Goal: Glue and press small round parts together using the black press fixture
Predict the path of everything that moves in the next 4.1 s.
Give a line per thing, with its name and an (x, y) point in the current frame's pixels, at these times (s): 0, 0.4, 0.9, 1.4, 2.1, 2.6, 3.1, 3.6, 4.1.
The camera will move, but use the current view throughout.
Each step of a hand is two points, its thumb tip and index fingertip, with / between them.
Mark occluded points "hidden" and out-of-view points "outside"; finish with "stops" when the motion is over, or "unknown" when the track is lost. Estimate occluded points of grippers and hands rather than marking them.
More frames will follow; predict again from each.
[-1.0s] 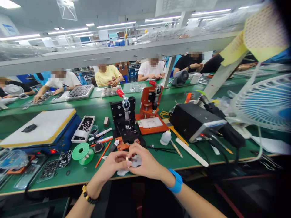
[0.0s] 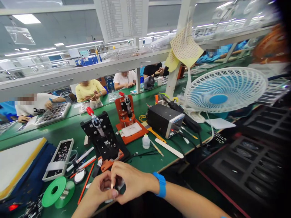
small round black and gold part: (114, 185) (114, 186) (114, 185) (113, 187) (108, 178) (104, 175) stops
left hand: (115, 193)/(116, 183) (117, 197)/(115, 184) (118, 198)/(115, 184) (117, 198)/(114, 185) (110, 179)/(110, 174) (103, 173)/(108, 168) (102, 172)/(106, 169) (101, 174)/(105, 170) (100, 176)/(105, 172)
right hand: (116, 202)/(113, 185) (117, 202)/(114, 187) (119, 195)/(114, 188) (115, 195)/(114, 189) (109, 187)/(104, 173) (108, 182)/(100, 169) (105, 179)/(99, 169) stops

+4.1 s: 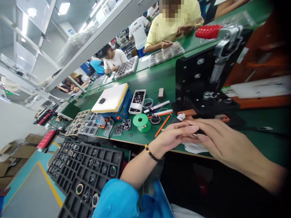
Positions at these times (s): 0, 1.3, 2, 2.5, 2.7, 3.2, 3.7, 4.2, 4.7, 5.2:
small round black and gold part: (199, 131) (195, 128) (195, 129) (193, 128) (192, 129) (194, 128) (187, 130) (179, 125) (181, 126) (184, 125)
left hand: (197, 129)/(197, 129) (191, 127)/(191, 128) (190, 129)/(192, 128) (192, 129)/(193, 128) (192, 128)/(189, 128) (188, 123)/(193, 124) (184, 128)/(183, 123) (176, 126)/(177, 118) (193, 115)/(200, 114) (200, 113)/(210, 113)
right hand: (197, 135)/(188, 123) (191, 130)/(183, 121) (192, 130)/(183, 121) (192, 132)/(183, 122) (193, 131)/(184, 123) (209, 132)/(189, 121) (187, 133)/(182, 122) (179, 128)/(177, 120) (174, 128)/(173, 119) (175, 129)/(174, 118)

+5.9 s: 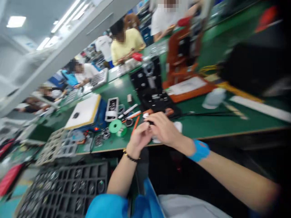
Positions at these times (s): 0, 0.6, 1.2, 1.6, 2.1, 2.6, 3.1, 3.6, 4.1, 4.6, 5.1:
small round black and gold part: (150, 123) (151, 124) (153, 126) (155, 126) (158, 128) (154, 124) (159, 127) (153, 125) (162, 132) (165, 140) (168, 139)
small translucent glue bottle with yellow nozzle: (214, 99) (214, 99) (214, 99) (214, 99) (214, 99) (214, 99) (214, 99) (214, 99) (214, 99) (208, 109) (188, 125)
right hand: (151, 127)/(144, 122) (150, 127)/(143, 121) (158, 124)/(151, 121) (158, 127)/(153, 121) (159, 128)/(156, 125) (155, 124)/(152, 124) (160, 118)/(158, 123) (159, 120)/(157, 123) (223, 100)/(236, 91) (210, 112)/(207, 103) (198, 128)/(188, 122)

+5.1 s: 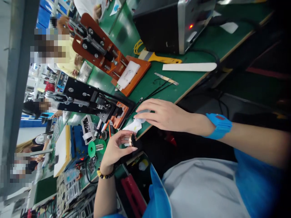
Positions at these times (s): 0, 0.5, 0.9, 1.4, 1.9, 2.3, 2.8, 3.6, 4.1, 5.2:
small round black and gold part: (132, 140) (133, 141) (133, 140) (133, 140) (133, 140) (133, 140) (133, 140) (133, 139) (134, 140) (116, 130)
left hand: (137, 149)/(133, 134) (137, 148)/(133, 134) (138, 148)/(133, 133) (138, 148)/(134, 133) (138, 148)/(134, 133) (137, 147)/(133, 133) (138, 148)/(133, 133) (138, 147)/(134, 133) (137, 147)/(133, 133) (110, 130)/(117, 126)
right hand: (146, 117)/(136, 117) (147, 117)/(136, 119) (148, 116)/(136, 119) (148, 116)/(136, 119) (148, 115)/(136, 118) (148, 115)/(137, 118) (149, 115)/(136, 118) (149, 115)/(137, 118) (149, 114)/(138, 117) (142, 114)/(131, 113)

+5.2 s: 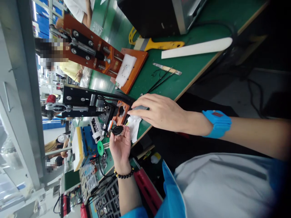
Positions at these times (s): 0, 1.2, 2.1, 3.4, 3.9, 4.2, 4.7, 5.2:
small round black and gold part: (118, 130) (119, 130) (120, 130) (120, 131) (120, 131) (120, 131) (120, 131) (126, 133)
small translucent glue bottle with yellow nozzle: (139, 110) (138, 111) (138, 113) (134, 116) (134, 114) (132, 116) (137, 107) (146, 66)
left hand: (112, 131)/(119, 126) (114, 131)/(120, 126) (115, 130)/(121, 125) (115, 132)/(120, 126) (114, 132)/(122, 127) (114, 133)/(122, 127) (114, 133)/(122, 127) (124, 134)/(129, 128)
right hand: (141, 112)/(130, 113) (141, 113)/(129, 114) (141, 114)/(130, 115) (136, 116)/(126, 118) (137, 115)/(124, 119) (137, 116)/(124, 121) (138, 111)/(125, 112) (144, 75)/(142, 59)

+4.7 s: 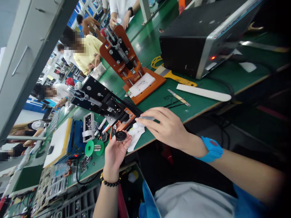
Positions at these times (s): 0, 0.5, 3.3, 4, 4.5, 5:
small round black and gold part: (121, 136) (128, 140) (137, 128) (134, 133) (129, 141) (130, 139)
small translucent glue bottle with yellow nozzle: (147, 119) (165, 88) (155, 96) stops
left hand: (116, 135)/(123, 132) (127, 140)/(130, 136) (134, 141)/(137, 134) (131, 146)/(127, 134) (134, 151)/(135, 135) (132, 151)/(137, 136)
right hand: (148, 122)/(137, 119) (161, 94)/(164, 81) (137, 132)/(135, 123) (133, 141)/(133, 128) (134, 146)/(130, 136) (136, 144)/(131, 136)

